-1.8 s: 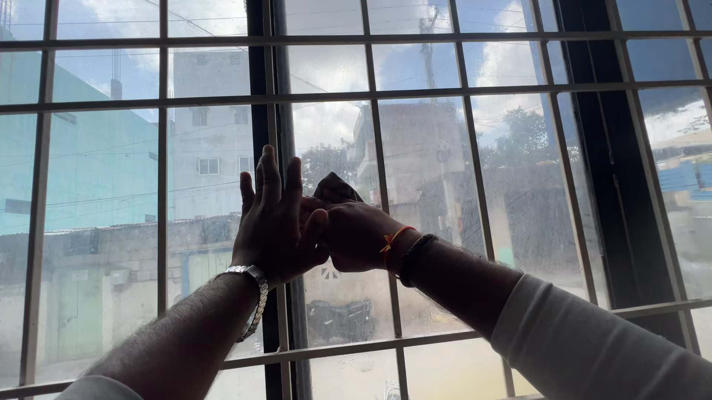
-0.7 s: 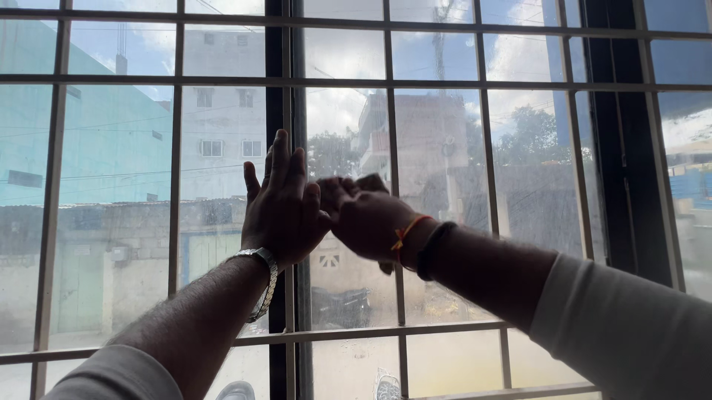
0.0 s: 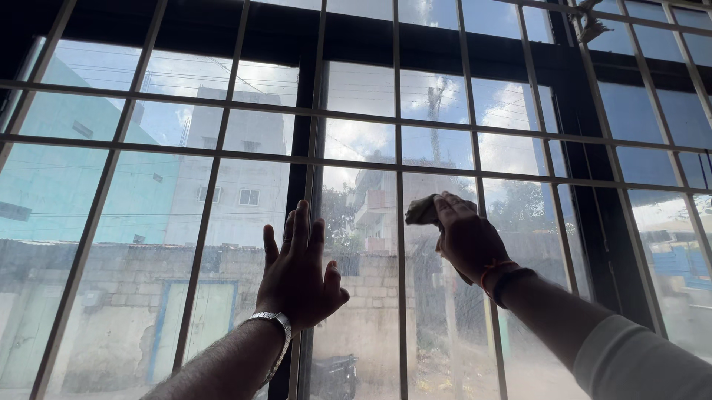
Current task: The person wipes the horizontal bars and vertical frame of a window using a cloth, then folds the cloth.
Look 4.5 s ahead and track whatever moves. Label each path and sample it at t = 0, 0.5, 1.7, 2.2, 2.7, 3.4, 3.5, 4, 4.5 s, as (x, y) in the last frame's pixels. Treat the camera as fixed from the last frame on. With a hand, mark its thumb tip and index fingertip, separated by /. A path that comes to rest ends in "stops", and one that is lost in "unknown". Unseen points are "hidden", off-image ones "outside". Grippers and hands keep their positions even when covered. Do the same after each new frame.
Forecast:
crumpled beige cloth: (432, 211) (431, 175) (383, 152) (388, 138) (426, 247) (347, 127) (350, 122) (320, 136) (341, 125)
left hand: (331, 276)/(315, 214) (344, 251)/(334, 186) (353, 222)/(342, 159) (353, 223)/(338, 161) (361, 218)/(343, 150) (340, 216)/(308, 152) (340, 215)/(307, 152) (333, 219)/(306, 162) (325, 226)/(314, 159)
right hand: (439, 225)/(429, 197) (404, 229)/(408, 178) (394, 210)/(374, 158) (394, 193)/(383, 161) (441, 240)/(439, 247) (333, 151)/(346, 144) (333, 152)/(347, 129) (312, 170)/(318, 179) (323, 169)/(322, 154)

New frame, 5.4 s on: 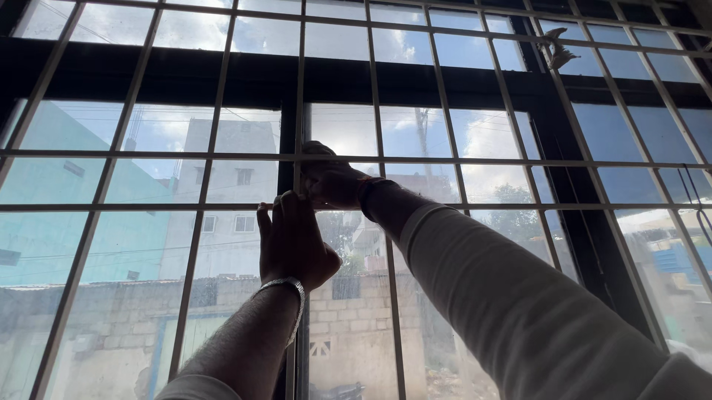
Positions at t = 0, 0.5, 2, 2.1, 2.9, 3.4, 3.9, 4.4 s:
crumpled beige cloth: (318, 157) (335, 173) (468, 186) (458, 191) (443, 198) (455, 174) (431, 181) (450, 178)
left hand: (308, 248)/(297, 194) (301, 251)/(303, 200) (411, 226)/(396, 165) (421, 222)/(402, 163) (411, 217)/(383, 180) (421, 214)/(390, 182) stops
right hand: (302, 192)/(299, 175) (312, 217)/(308, 203) (465, 185)/(475, 161) (455, 190)/(463, 177) (449, 188)/(447, 199) (445, 177)/(469, 171) (438, 195)/(430, 169) (450, 180)/(462, 178)

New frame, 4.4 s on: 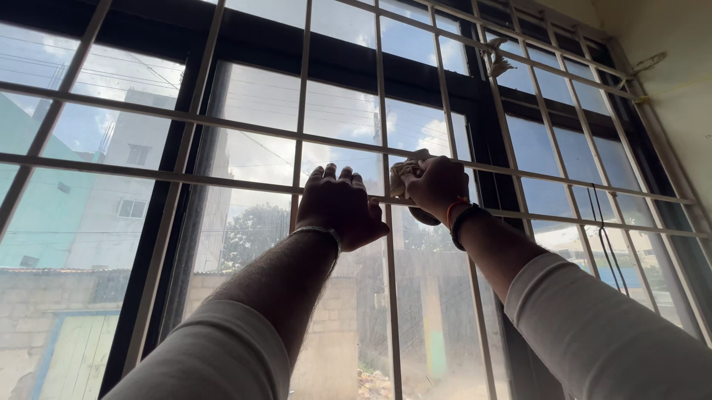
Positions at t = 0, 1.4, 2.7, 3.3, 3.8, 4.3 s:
crumpled beige cloth: (407, 180) (355, 146) (395, 164) (382, 164) (324, 138) (322, 172)
left hand: (377, 212)/(349, 181) (379, 232)/(356, 182) (374, 246)/(357, 167) (314, 223)/(308, 140) (318, 229)/(310, 141) (315, 234)/(306, 157)
right hand: (408, 181)/(419, 181) (350, 171)/(345, 132) (398, 164)/(394, 144) (396, 187)/(383, 174) (329, 142)/(314, 129) (335, 183)/(322, 170)

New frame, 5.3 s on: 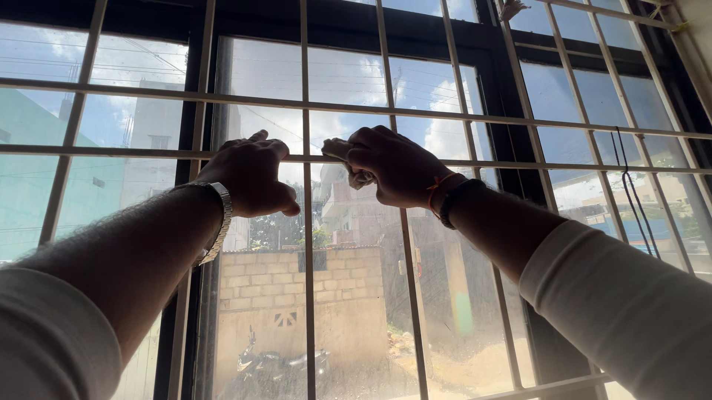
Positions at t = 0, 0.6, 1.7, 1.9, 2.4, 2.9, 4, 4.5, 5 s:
crumpled beige cloth: (347, 159) (463, 162) (374, 192) (376, 222) (370, 193) (373, 267) (384, 351) (284, 190) (321, 326)
left hand: (293, 210)/(279, 155) (306, 208)/(287, 158) (330, 211)/(330, 145) (337, 214)/(331, 144) (328, 273)/(299, 191) (301, 264)/(284, 209) (318, 280)/(304, 229) (220, 280)/(217, 199) (238, 302)/(238, 234)
right hand: (374, 177)/(345, 171) (481, 176)/(475, 178) (393, 214)/(369, 186) (411, 251)/(384, 225) (392, 218)/(372, 190) (397, 279)/(378, 255) (403, 335)/(381, 334) (283, 208)/(282, 195) (309, 377)/(315, 350)

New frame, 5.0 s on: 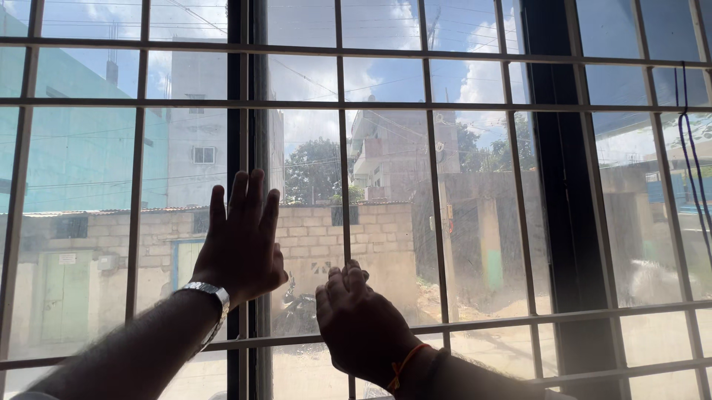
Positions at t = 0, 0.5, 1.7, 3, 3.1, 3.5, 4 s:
crumpled beige cloth: (348, 274) (324, 152) (321, 280) (340, 318) (364, 314) (331, 325) (361, 333)
left hand: (274, 250)/(273, 189) (305, 327)/(298, 280) (312, 311)/(295, 260) (284, 345)/(269, 298) (281, 343)/(267, 297) (273, 355)/(260, 315) (271, 356)/(257, 323)
right hand: (337, 316)/(343, 295) (346, 168)/(317, 163) (341, 287)/(311, 274) (359, 350)/(344, 321) (395, 342)/(370, 317) (347, 333)/(338, 318) (371, 334)/(369, 322)

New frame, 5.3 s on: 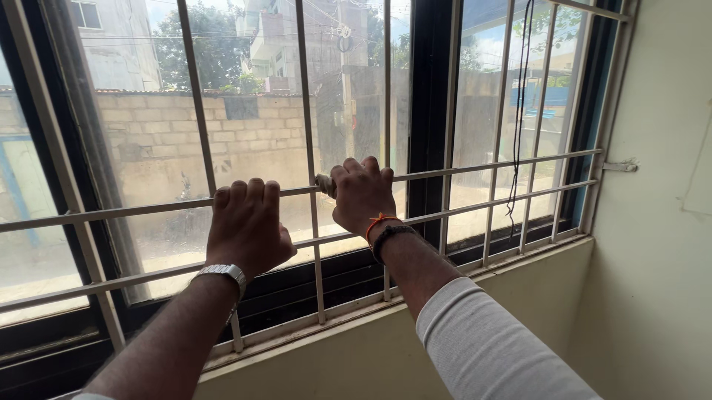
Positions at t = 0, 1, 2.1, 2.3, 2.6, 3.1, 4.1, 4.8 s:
crumpled beige cloth: (326, 184) (323, 189) (349, 188) (366, 183) (419, 174) (360, 186) (382, 187) (392, 191)
left hand: (269, 232)/(269, 198) (273, 229)/(271, 204) (272, 224)/(273, 199) (268, 227)/(272, 201) (249, 235)/(256, 212) (331, 218)/(325, 189) (340, 225)/(328, 201) (359, 236)/(338, 201)
right hand: (345, 198)/(339, 185) (337, 201)/(324, 182) (372, 197)/(351, 171) (396, 194)/(370, 169) (441, 192)/(427, 161) (376, 194)/(363, 173) (392, 189)/(382, 179) (412, 200)/(393, 183)

